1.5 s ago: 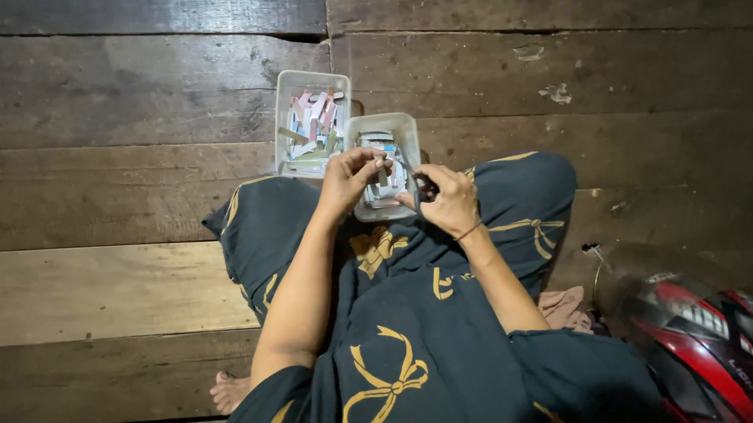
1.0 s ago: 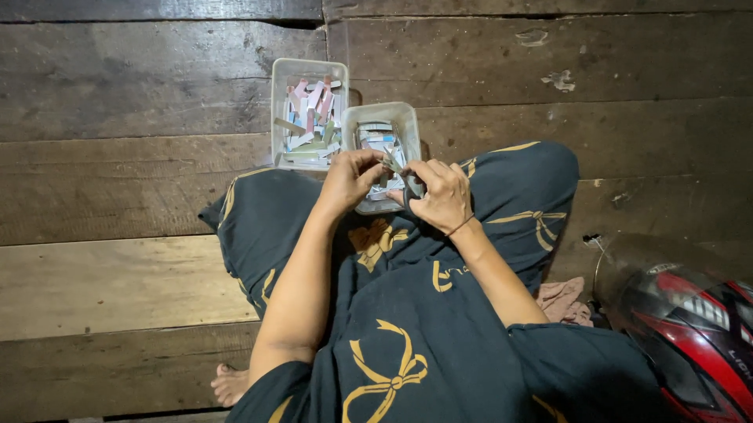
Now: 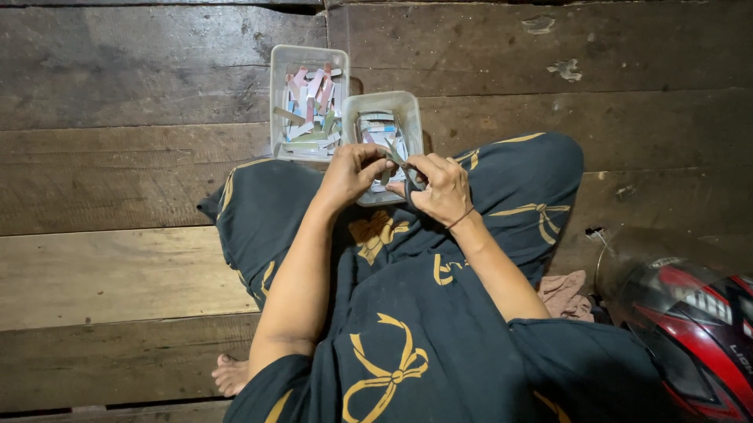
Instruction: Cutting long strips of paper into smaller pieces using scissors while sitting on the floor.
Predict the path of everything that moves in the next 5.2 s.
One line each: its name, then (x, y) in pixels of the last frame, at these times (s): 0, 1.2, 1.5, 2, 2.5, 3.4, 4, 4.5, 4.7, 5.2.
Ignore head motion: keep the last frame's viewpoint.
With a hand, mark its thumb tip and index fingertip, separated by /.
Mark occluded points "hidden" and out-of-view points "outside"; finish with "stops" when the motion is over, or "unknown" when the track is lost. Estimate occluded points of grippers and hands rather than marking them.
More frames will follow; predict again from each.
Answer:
olive-green paper strip: (387, 163) (379, 155) (383, 145) (382, 144) (378, 145) (379, 155) (385, 171) (385, 168) (384, 167) (385, 152)
left hand: (390, 163)/(395, 161) (383, 147)/(380, 126) (385, 151)/(376, 119) (390, 158)/(386, 130) (387, 164)/(384, 138) (377, 145)/(368, 137) (391, 167)/(381, 131) (390, 171)/(380, 138) (391, 171)/(381, 140) (391, 164)/(379, 141)
right hand: (388, 185)/(407, 167) (398, 172)/(409, 156) (394, 179)/(407, 159) (392, 187)/(408, 166) (393, 191)/(410, 171) (391, 187)/(400, 175) (389, 190)/(405, 169) (389, 191)/(403, 171) (388, 192)/(402, 172) (397, 185)/(410, 167)

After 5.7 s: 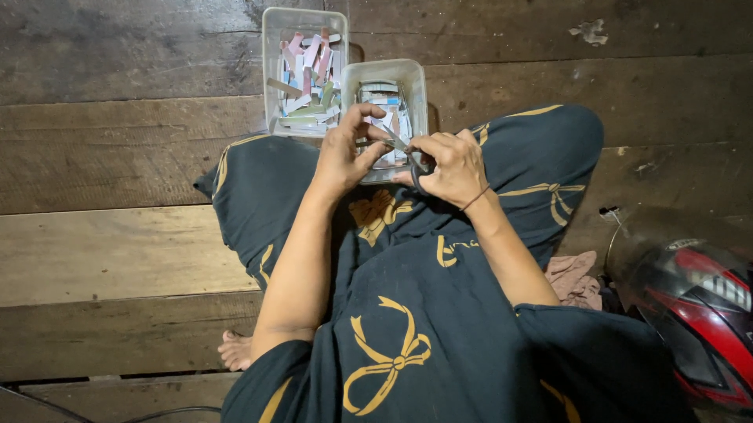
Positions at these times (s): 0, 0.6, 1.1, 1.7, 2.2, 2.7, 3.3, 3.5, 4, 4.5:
black-handled scissors: (409, 154) (409, 155) (429, 139) (423, 143) (425, 151) (410, 177) (408, 176) (407, 175) (409, 174) (422, 176)
pale grey-white paper strip: hidden hidden hidden hidden (384, 136) (386, 164) (389, 167) (390, 167) (391, 167) (382, 172)
left hand: (389, 147)/(384, 114) (388, 152)/(382, 123) (332, 104)/(334, 93) (386, 131)/(389, 126) (388, 141)/(381, 120) (388, 169)/(376, 143) (389, 170)/(375, 151) (389, 170)/(374, 151) (392, 168)/(375, 149) (395, 174)/(378, 145)
right hand: (394, 178)/(412, 151) (394, 177)/(409, 151) (406, 156)/(427, 135) (405, 162)/(423, 138) (404, 171)/(419, 148) (395, 200)/(409, 173) (392, 200)/(407, 173) (390, 199)/(407, 172) (392, 194)/(406, 173) (404, 198)/(417, 175)

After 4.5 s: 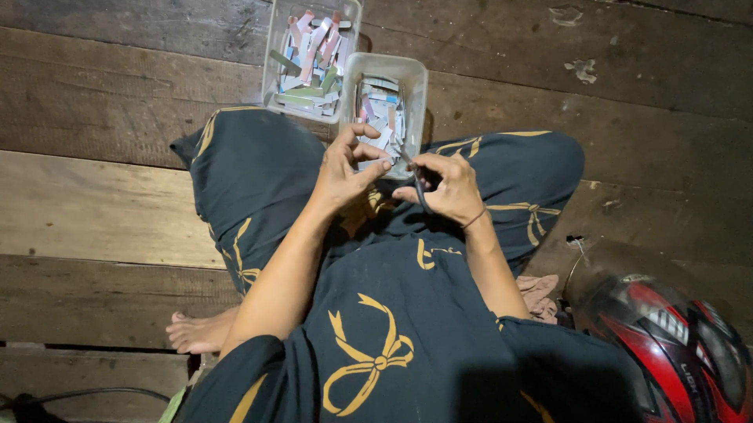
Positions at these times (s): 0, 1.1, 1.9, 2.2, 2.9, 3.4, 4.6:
pale grey-white paper strip: (375, 162) (369, 153) (368, 146) (385, 153) stops
left hand: (387, 166)/(376, 134) (385, 159)/(366, 126) (376, 144)/(371, 126) (385, 159)/(378, 123) (386, 164)/(381, 136) (389, 165)/(381, 138) (388, 170)/(383, 142)

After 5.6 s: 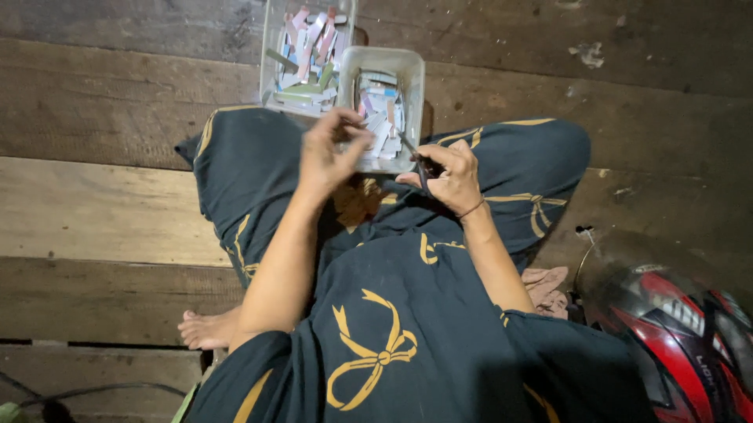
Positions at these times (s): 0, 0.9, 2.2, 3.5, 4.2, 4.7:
grey-green paper strip: hidden (391, 130) (390, 157) (378, 151) (380, 151) (386, 144)
left hand: (373, 140)/(362, 122) (388, 136)/(393, 119) (394, 155)/(388, 130) (390, 156)/(392, 125) (388, 161)/(394, 132) (379, 145)/(367, 133)

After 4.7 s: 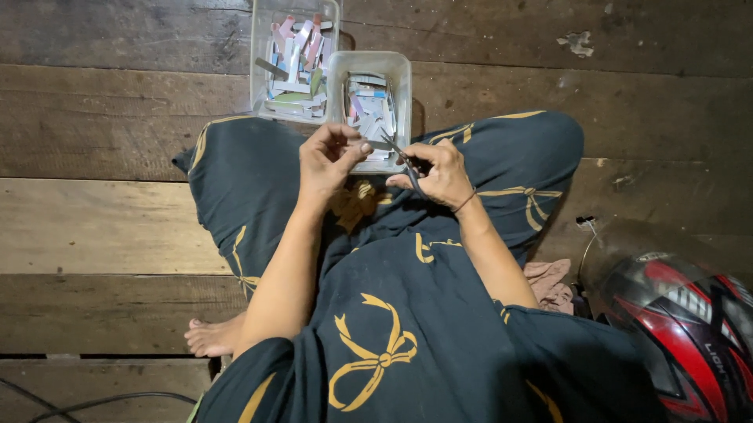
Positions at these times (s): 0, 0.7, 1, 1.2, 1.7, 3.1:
grey-green paper strip: (375, 145) (372, 156) (378, 161) (378, 164) (379, 164) (379, 155)
left hand: (368, 146)/(356, 134) (373, 143)/(373, 125) (382, 152)/(373, 122) (379, 155)/(374, 125) stops

